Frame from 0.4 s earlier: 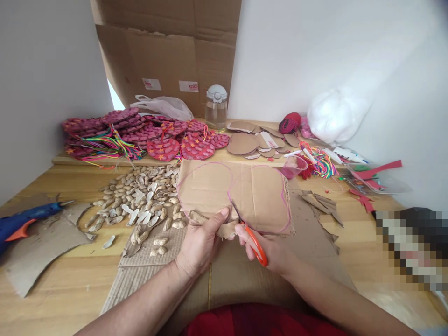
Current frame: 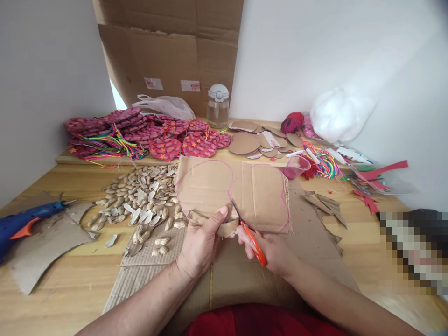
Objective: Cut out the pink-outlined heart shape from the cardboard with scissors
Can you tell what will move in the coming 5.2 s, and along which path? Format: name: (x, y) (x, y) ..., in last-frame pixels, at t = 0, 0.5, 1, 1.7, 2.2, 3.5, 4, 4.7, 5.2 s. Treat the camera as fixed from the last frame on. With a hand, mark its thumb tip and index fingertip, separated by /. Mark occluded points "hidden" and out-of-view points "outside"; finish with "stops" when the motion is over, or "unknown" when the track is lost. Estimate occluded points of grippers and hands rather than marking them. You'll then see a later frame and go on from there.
cardboard sheet with pink heart outlines: (234, 192) (228, 189) (232, 191) (231, 191) (231, 191) (237, 190) (219, 172) (212, 172) (218, 172)
orange-handled scissors: (248, 232) (247, 234) (246, 232) (247, 231) (246, 231) hidden (233, 238) (245, 238) (247, 227)
narrow cardboard scrap strip: (216, 224) (213, 220) (215, 222) (215, 222) (215, 222) (217, 227) (214, 211) (253, 192) (260, 207)
left hand: (226, 208)/(219, 190) (222, 203)/(220, 192) (225, 205)/(220, 190) (224, 204)/(220, 189) (223, 203)/(219, 191) (192, 184)/(206, 180) (191, 184)/(200, 177) (194, 185)/(196, 173) (197, 188)/(199, 175)

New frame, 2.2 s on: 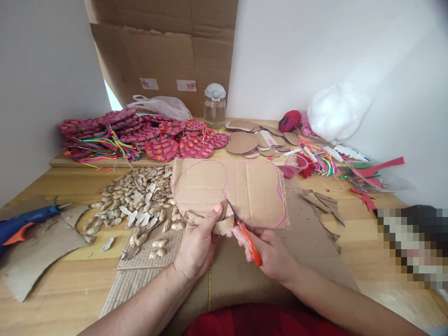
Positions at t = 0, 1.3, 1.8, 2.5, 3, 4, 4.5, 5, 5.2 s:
cardboard sheet with pink heart outlines: (228, 191) (235, 190) (217, 173) (209, 172) (215, 173) (218, 176) stops
orange-handled scissors: (244, 231) hidden (231, 239) (243, 238) (244, 228) (244, 228) (251, 214) (242, 227) (245, 224)
narrow cardboard scrap strip: (213, 223) (215, 228) (212, 211) (251, 192) (258, 207) (243, 208) (257, 208) (258, 215) (260, 211)
left hand: (220, 204)/(216, 191) (188, 185)/(203, 180) (188, 185)/(198, 178) (191, 186)/(193, 174) (194, 189)/(196, 176) (194, 191)/(194, 178) (193, 190)/(192, 178) (196, 192)/(186, 176) (196, 191)/(191, 178)

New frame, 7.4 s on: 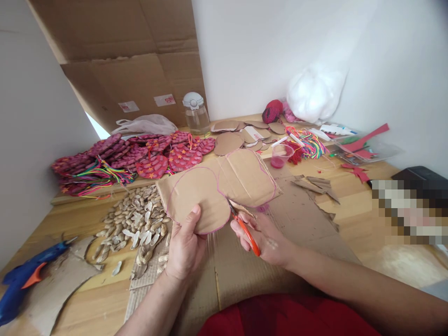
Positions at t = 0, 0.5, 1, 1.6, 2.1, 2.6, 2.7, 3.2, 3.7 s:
narrow cardboard scrap strip: (252, 219) (253, 223) (252, 230) (253, 235) (252, 237) (253, 237) (253, 237) (248, 241) (240, 250)
right hand: (232, 229)/(250, 232) (234, 223)/(249, 231) (238, 217)/(246, 238) (232, 231)/(247, 240) (231, 236)/(244, 239) (232, 233)/(246, 241) (232, 231)/(247, 239) (231, 231)/(248, 241) (226, 239)/(246, 244)

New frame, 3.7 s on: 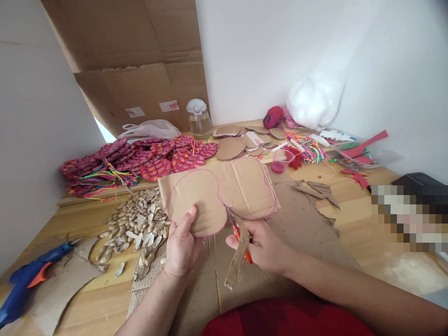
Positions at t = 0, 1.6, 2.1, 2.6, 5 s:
cardboard sheet with pink heart outlines: (219, 192) (224, 191) (208, 183) (206, 184) (222, 193)
orange-handled scissors: (237, 232) (250, 224) (305, 170) hidden hidden
narrow cardboard scrap strip: (240, 252) hidden (299, 179) (312, 194) (312, 194)
left hand: (193, 205)/(185, 192) (193, 207)/(194, 193) (183, 201)/(182, 190) (186, 200)/(180, 189) (201, 205)/(193, 191)
right hand: (226, 242)/(247, 247) (241, 216)/(232, 207) (296, 177)/(302, 174) unknown

